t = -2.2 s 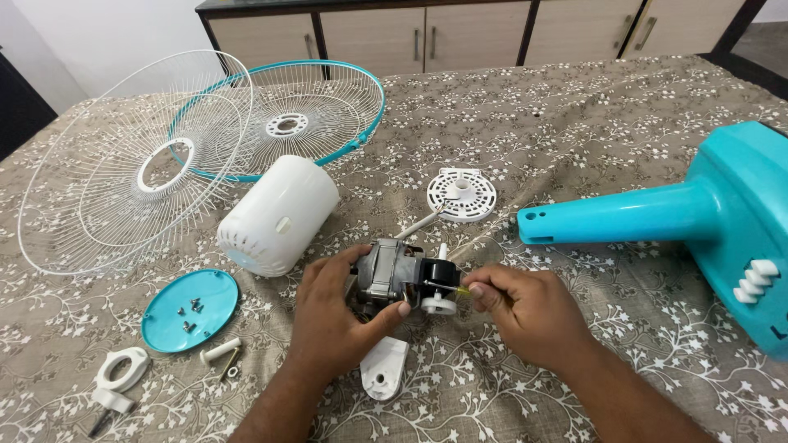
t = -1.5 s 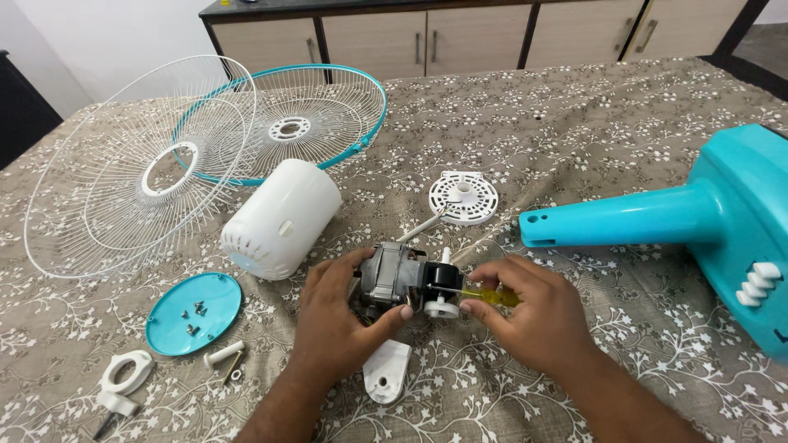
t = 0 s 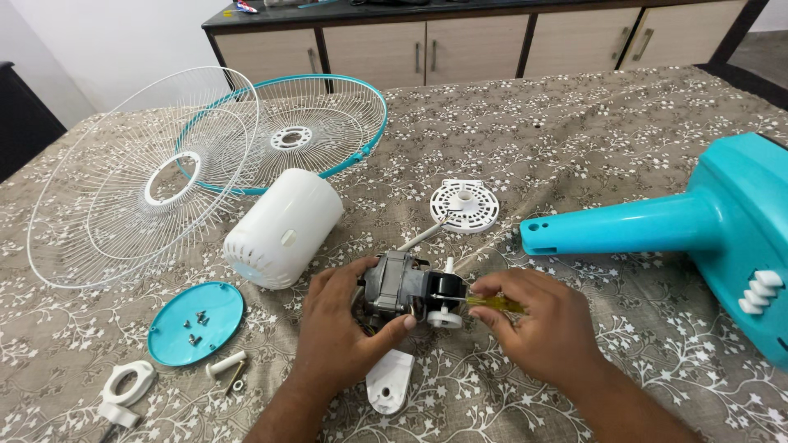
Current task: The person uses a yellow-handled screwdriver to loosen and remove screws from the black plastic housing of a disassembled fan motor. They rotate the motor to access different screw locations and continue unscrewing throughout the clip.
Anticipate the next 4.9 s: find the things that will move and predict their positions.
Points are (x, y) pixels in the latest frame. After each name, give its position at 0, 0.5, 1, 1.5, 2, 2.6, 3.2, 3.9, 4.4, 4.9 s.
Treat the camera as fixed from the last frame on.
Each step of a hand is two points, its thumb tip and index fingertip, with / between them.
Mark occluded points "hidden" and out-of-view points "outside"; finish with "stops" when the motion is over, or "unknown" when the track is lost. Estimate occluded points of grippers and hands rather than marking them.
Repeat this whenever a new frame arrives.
yellow-handled screwdriver: (483, 302) (462, 327) (457, 328) (460, 326) (475, 321) (492, 274) (490, 295) stops
right hand: (468, 314)/(477, 292) (437, 320)/(440, 293) (442, 314)/(450, 306) (443, 311)/(448, 298) (464, 309)/(470, 290) (522, 275)/(492, 273) (512, 295)/(494, 291) (505, 299)/(496, 291) (518, 292)/(506, 293) (522, 273)/(503, 292)

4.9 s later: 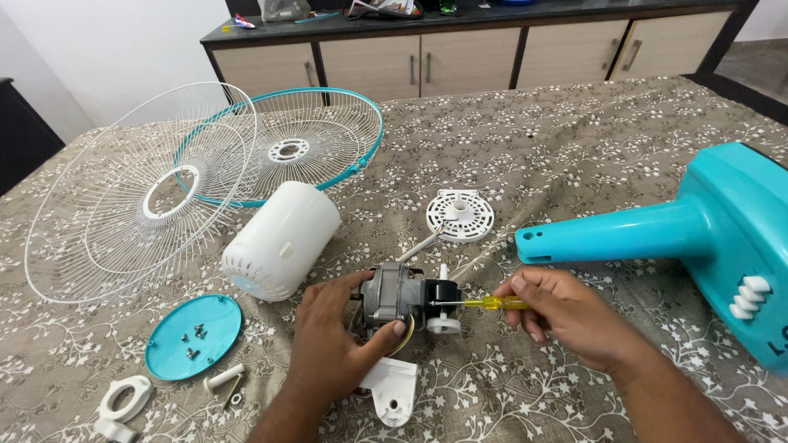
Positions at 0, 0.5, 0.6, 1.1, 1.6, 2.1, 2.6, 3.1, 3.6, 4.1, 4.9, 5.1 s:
yellow-handled screwdriver: (485, 303) (486, 307) (488, 303) (487, 303) (484, 309) (477, 306) (482, 309) (456, 314) (446, 324) (509, 291) (544, 291) (528, 306)
left hand: (401, 330)/(365, 279) (399, 329)/(364, 277) (400, 330)/(364, 277) (401, 330)/(366, 277) (399, 331)/(364, 278) (398, 329)/(362, 278) (400, 329)/(364, 277) (407, 333)/(369, 278) (405, 334)/(374, 277) (404, 333)/(367, 276) (402, 339)/(389, 275) (384, 331)/(368, 274)
right hand: (516, 281)/(498, 299) (499, 302)/(492, 302) (493, 305)/(493, 294) (493, 308)/(492, 292) (491, 303)/(482, 290) (487, 309)/(484, 295) (478, 324)/(476, 295) (434, 328)/(440, 298) (438, 335)/(447, 312) (501, 308)/(508, 305) (526, 306)/(533, 300) (512, 325)/(513, 315)

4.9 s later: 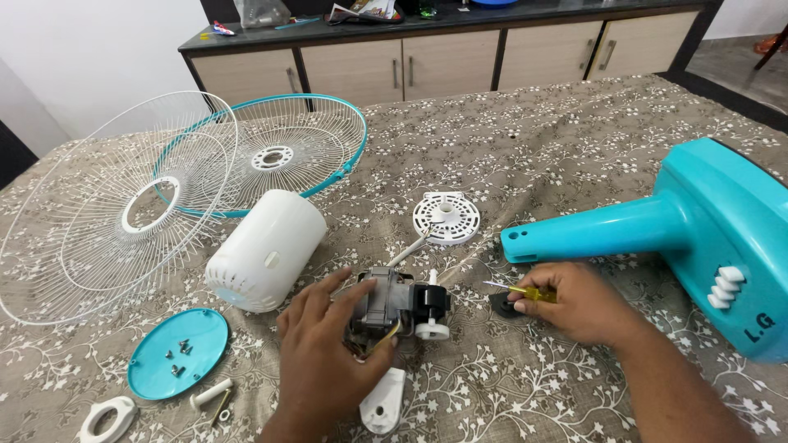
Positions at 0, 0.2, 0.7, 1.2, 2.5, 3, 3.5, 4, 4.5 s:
yellow-handled screwdriver: (527, 292) (512, 307) (500, 303) (468, 311) (466, 333) (465, 332) (442, 304) (418, 343) (409, 342)
fan motor with black gearbox: (395, 304) (393, 304) (388, 300) (385, 295) (373, 297) (372, 297) (323, 289) stops
left hand: (388, 346)/(372, 282) (370, 338)/(351, 282) (365, 328)/(343, 286) (364, 318)/(336, 276) (394, 351)/(332, 253) (398, 349)/(355, 269) (365, 328)/(297, 272) (384, 329)/(303, 293) (384, 329)/(303, 291)
right hand: (510, 307)/(517, 301) (496, 326)/(498, 317) (488, 318)/(510, 319) (460, 293)/(443, 316) (460, 336)/(453, 356) (458, 337)/(451, 356) (446, 303)/(443, 335) (427, 349)/(407, 365) (424, 341)/(408, 369)

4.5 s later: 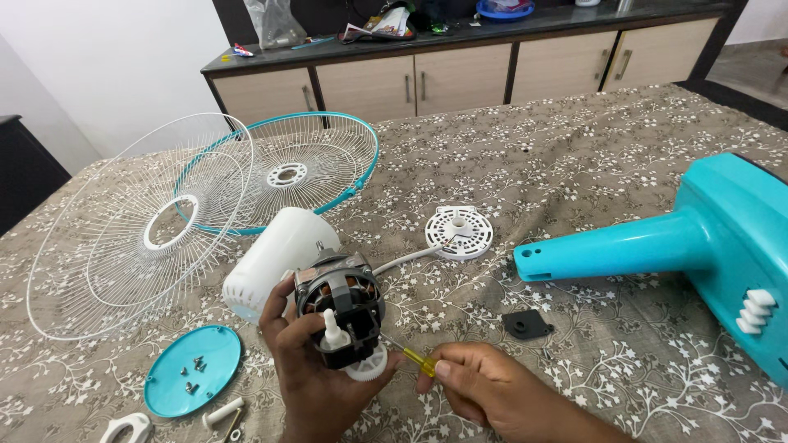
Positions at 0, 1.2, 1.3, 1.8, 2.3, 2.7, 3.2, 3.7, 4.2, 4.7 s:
yellow-handled screwdriver: (425, 364) (441, 367) (444, 370) (451, 368) (459, 369) (484, 323) (464, 333) (478, 322) (515, 290) (496, 300)
fan motor with black gearbox: (341, 308) (384, 323) (394, 328) (420, 328) (416, 333) (415, 334) (412, 332) (417, 326) (438, 300) (434, 302)
left hand: (399, 353)/(318, 314) (411, 375)/(393, 293) (417, 379)/(402, 298) (446, 401)/(433, 304) (433, 403)/(398, 283) (425, 375)/(386, 298) (416, 390)/(374, 302) (396, 382)/(349, 306) (444, 349)/(384, 255) (438, 343)/(425, 277)
right hand: (440, 364)/(424, 393) (455, 368)/(440, 389) (451, 378)/(446, 399) (445, 378)/(452, 401) (468, 380)/(466, 390) (489, 326)/(497, 359) (436, 388)/(457, 343) (453, 339)/(470, 336) (494, 296)/(478, 307) (480, 311)/(474, 316)

